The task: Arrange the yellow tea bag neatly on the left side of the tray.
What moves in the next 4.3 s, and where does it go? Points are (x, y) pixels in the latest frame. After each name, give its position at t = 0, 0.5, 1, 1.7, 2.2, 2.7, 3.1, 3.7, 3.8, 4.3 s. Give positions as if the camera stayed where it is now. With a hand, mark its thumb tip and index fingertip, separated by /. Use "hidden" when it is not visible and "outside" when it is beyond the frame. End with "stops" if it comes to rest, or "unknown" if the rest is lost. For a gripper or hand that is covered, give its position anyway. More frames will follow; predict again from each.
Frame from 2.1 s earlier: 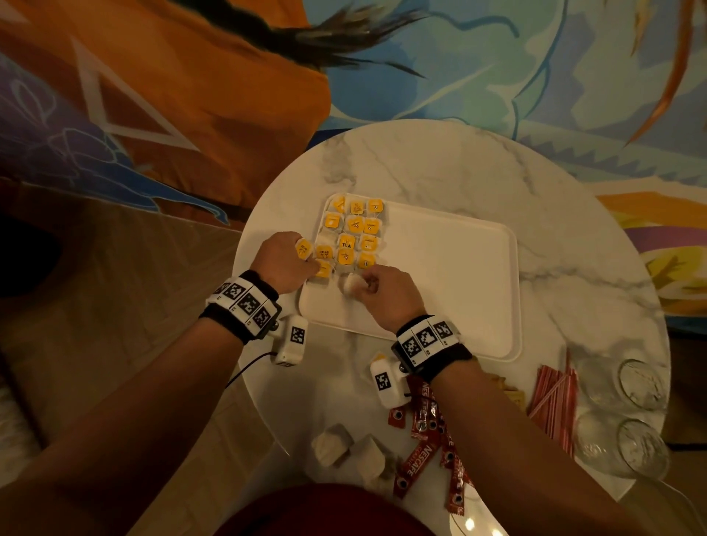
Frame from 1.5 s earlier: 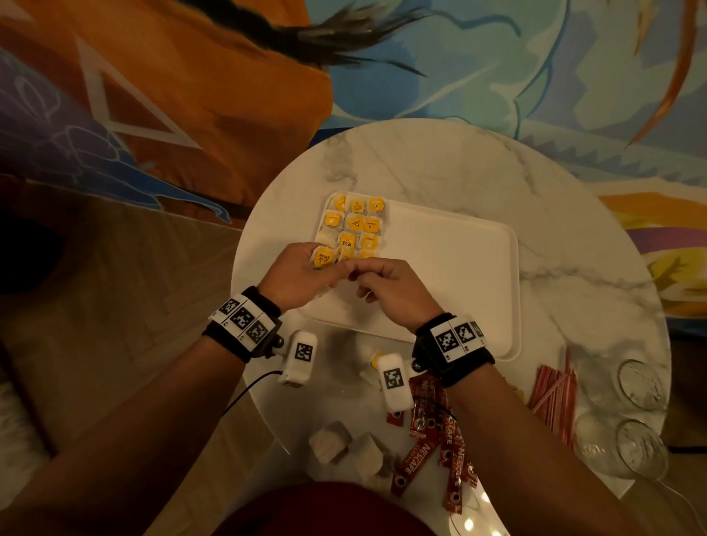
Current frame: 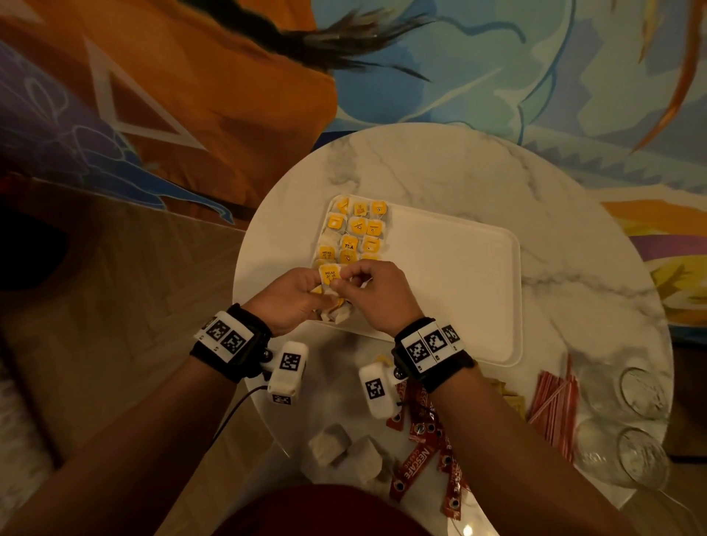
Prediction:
yellow tea bag: (329, 273) (374, 262) (364, 276) (361, 271) stops
yellow tea bag: hidden (322, 275) (327, 282) (341, 272) (324, 261) (331, 270) (358, 285) (369, 288) (364, 287) hidden
yellow tea bag: hidden hidden hidden hidden hidden hidden hidden (309, 293) (309, 294) (326, 290)
yellow tea bag: hidden hidden hidden hidden hidden hidden hidden (326, 303) (326, 305) (310, 296)
left hand: (336, 301)/(351, 287) (326, 276)/(336, 269) (329, 280)/(335, 281) (344, 274)/(350, 272) (324, 271)/(334, 263) (327, 277)/(330, 266) (342, 295)/(349, 281) (317, 303)/(325, 278) (317, 300)/(323, 278) (334, 301)/(334, 287)
right hand: (335, 282)/(340, 279) (385, 268)/(384, 271) (372, 283)/(366, 276) (360, 280)/(361, 265) (382, 264)/(378, 256) (378, 246)/(374, 240) (367, 292)/(363, 290) (375, 293)/(379, 296) (368, 292)/(371, 297) (345, 287)/(340, 293)

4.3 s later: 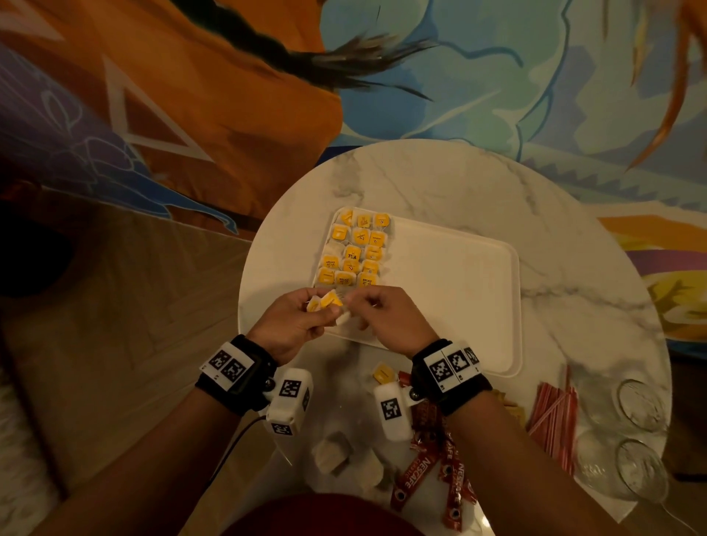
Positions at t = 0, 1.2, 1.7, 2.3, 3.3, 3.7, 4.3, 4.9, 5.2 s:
yellow tea bag: (330, 300) hidden hidden (345, 294) stops
yellow tea bag: (315, 305) (326, 297) (333, 285) (325, 289) stops
yellow tea bag: (382, 375) (382, 375) (382, 375) (382, 375) (385, 390) (384, 398) (364, 451) hidden hidden
yellow tea bag: (330, 453) (330, 453) (330, 453) (330, 453) (330, 453) (335, 438) hidden hidden hidden
yellow tea bag: (369, 469) (369, 469) (369, 469) (369, 469) (369, 469) (369, 469) (369, 469) (367, 457) (351, 406)
yellow tea bag: hidden hidden hidden hidden (380, 496) (380, 496) (380, 496) (385, 449) (388, 424)
left hand: (338, 309)/(338, 296) (316, 288)/(321, 276) (330, 286)/(331, 288) (319, 292)/(316, 291) (343, 445)/(342, 418) (336, 449)/(334, 432) (359, 393)/(371, 390) (368, 464)/(368, 451) (357, 413)/(354, 409)
right hand: (349, 296)/(343, 302) (333, 300)/(330, 301) (342, 296)/(339, 301) (373, 307)/(368, 307) (367, 388)/(383, 385) (373, 390)/(377, 390) (361, 429)/(352, 422) (379, 471)/(389, 467) (393, 418)/(395, 411)

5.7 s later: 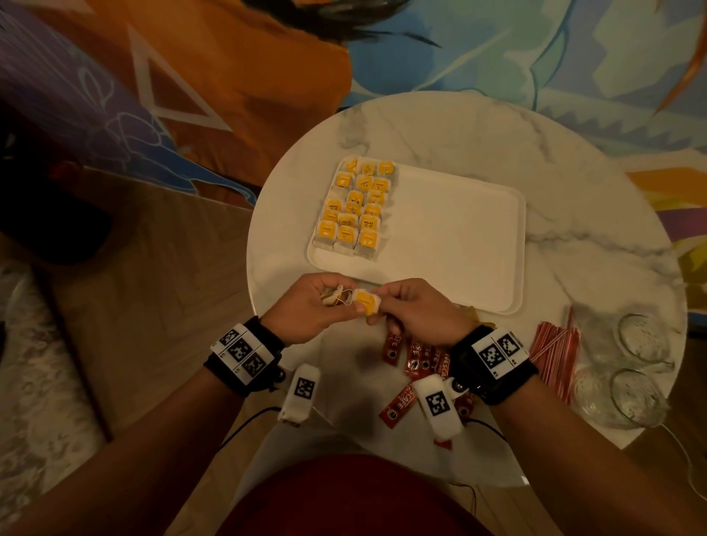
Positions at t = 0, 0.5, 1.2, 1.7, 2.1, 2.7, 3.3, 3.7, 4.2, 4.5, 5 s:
yellow tea bag: (335, 296) (330, 270) (314, 238) (336, 238) (350, 236) (344, 246) hidden hidden hidden hidden hidden
yellow tea bag: (366, 302) (357, 269) (362, 255) hidden hidden hidden hidden hidden hidden hidden hidden
yellow tea bag: hidden hidden hidden (311, 245) (298, 237) (304, 231) (326, 233) (332, 236) (319, 235) hidden hidden
yellow tea bag: hidden hidden hidden hidden (308, 256) (309, 251) (298, 246) (290, 243) (291, 241) (306, 240) (347, 223)
left hand: (360, 306)/(361, 294) (354, 270)/(353, 277) (320, 241)/(331, 236) (331, 247)/(336, 240) (295, 249)/(312, 221) (297, 240)/(306, 234) (319, 245)/(320, 233) (289, 223)/(304, 219) (290, 234)/(302, 223) (304, 223)/(324, 233) (330, 229)/(332, 231)
right hand: (371, 296)/(363, 308) (363, 275)/(364, 283) (365, 257)/(374, 262) (337, 240)/(333, 248) (349, 237)/(353, 239) (341, 245)/(351, 244) (326, 233)/(324, 227) (328, 239)/(337, 240) (311, 237)/(319, 229) (303, 235)/(303, 227) (342, 220)/(341, 220)

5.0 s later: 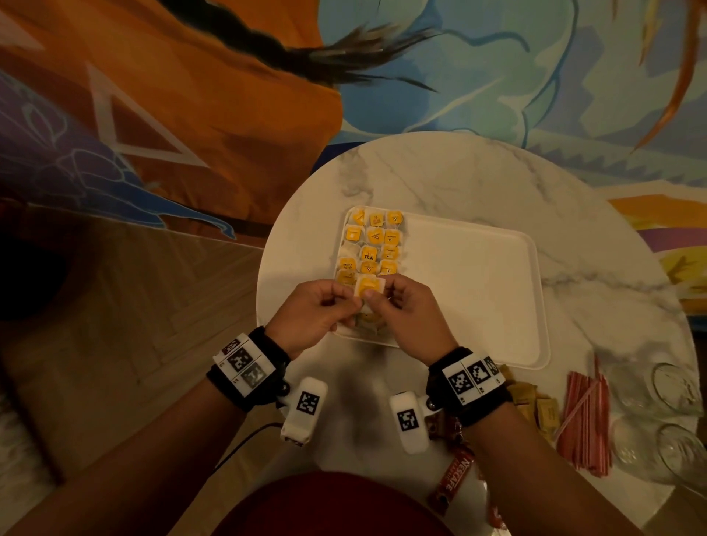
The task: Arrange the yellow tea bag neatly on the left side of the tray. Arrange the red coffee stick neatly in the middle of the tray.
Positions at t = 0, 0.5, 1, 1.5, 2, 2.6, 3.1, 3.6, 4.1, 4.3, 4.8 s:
yellow tea bag: (369, 286) (415, 305) (403, 318) (390, 319) stops
bunch of red coffee sticks: hidden hidden hidden hidden (461, 413) (461, 413) (461, 413) (461, 413) (458, 409) (460, 404) (452, 386)
red coffee stick: (452, 481) (452, 481) (452, 481) (452, 481) (452, 481) (452, 481) (452, 481) (452, 481) (452, 481) (446, 478) (422, 470)
left hand: (358, 301)/(358, 301) (386, 325)/(394, 322) (384, 317)/(387, 317) (348, 286)/(350, 273) (345, 297)/(351, 259) (354, 283)/(354, 254) (353, 283)/(354, 257) (399, 317)/(398, 298) (454, 419)/(420, 397) (476, 435)/(441, 401) (461, 415)/(450, 395)
right hand: (370, 291)/(368, 290) (412, 309)/(413, 315) (400, 320)/(403, 323) (388, 310)/(401, 304) (402, 271)/(400, 269) (408, 253)/(397, 251) (404, 241)/(400, 255) (447, 281)/(440, 270) (487, 395)/(477, 376) (492, 418)/(478, 395) (477, 403)/(479, 391)

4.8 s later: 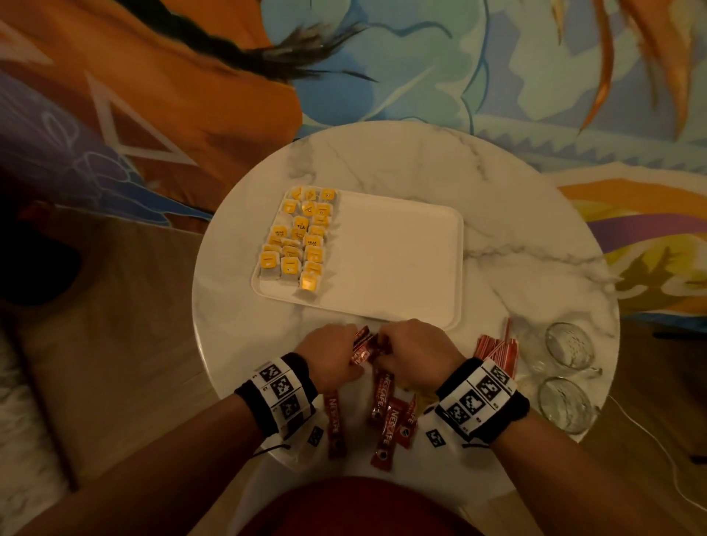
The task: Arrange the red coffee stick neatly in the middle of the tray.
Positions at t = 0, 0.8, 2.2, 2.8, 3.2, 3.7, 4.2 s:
bunch of red coffee sticks: (365, 345) (356, 319) (327, 252) (305, 229) (304, 231) (309, 232) (313, 228)
red coffee stick: hidden hidden (359, 279) (355, 214) (358, 200) (355, 200) (352, 195)
left hand: (363, 368)/(357, 351) (368, 335)/(358, 335) (353, 261)/(356, 256) (329, 227)/(330, 232) (310, 226)/(322, 220) (317, 225)/(327, 223) (323, 228)/(327, 229)
right hand: (373, 355)/(381, 346) (388, 318)/(385, 310) (360, 266)/(358, 270) (380, 218)/(377, 218) (375, 194)/(376, 196) (370, 197)/(377, 204) (363, 187)/(367, 200)

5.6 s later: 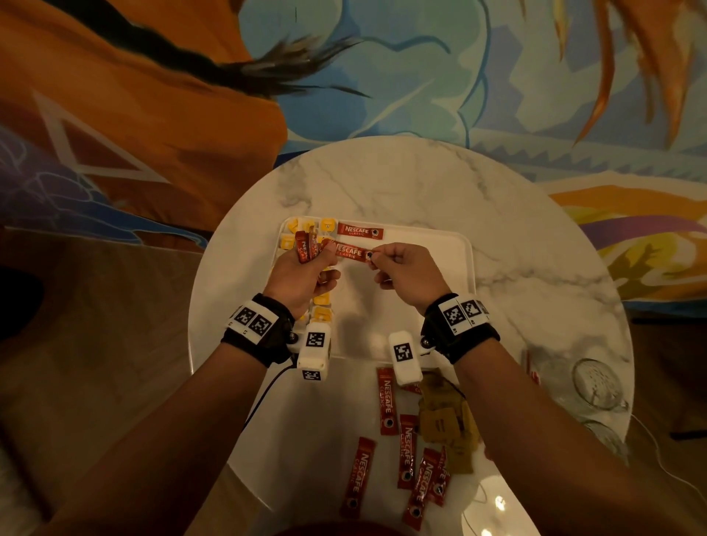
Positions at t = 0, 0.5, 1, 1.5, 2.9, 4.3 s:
bunch of red coffee sticks: (306, 248) (310, 273) (318, 268) (323, 269) (306, 270) (314, 268)
red coffee stick: (351, 252) (362, 240) (359, 239) hidden (360, 238) (360, 238)
red coffee stick: hidden hidden (325, 258) (338, 266) (359, 243) (361, 249)
red coffee stick: hidden hidden (312, 277) (320, 267) (311, 269) (340, 270)
left hand: (331, 245)/(334, 248) (316, 265)/(325, 251) (327, 267)/(335, 260) (338, 266)/(340, 265) (310, 273)/(321, 260) (341, 272)/(337, 268)
right hand: (378, 256)/(372, 258) (381, 240)/(379, 249) (376, 234)/(387, 234) (347, 241)/(341, 255) (384, 240)/(381, 244) (353, 288)/(353, 290)

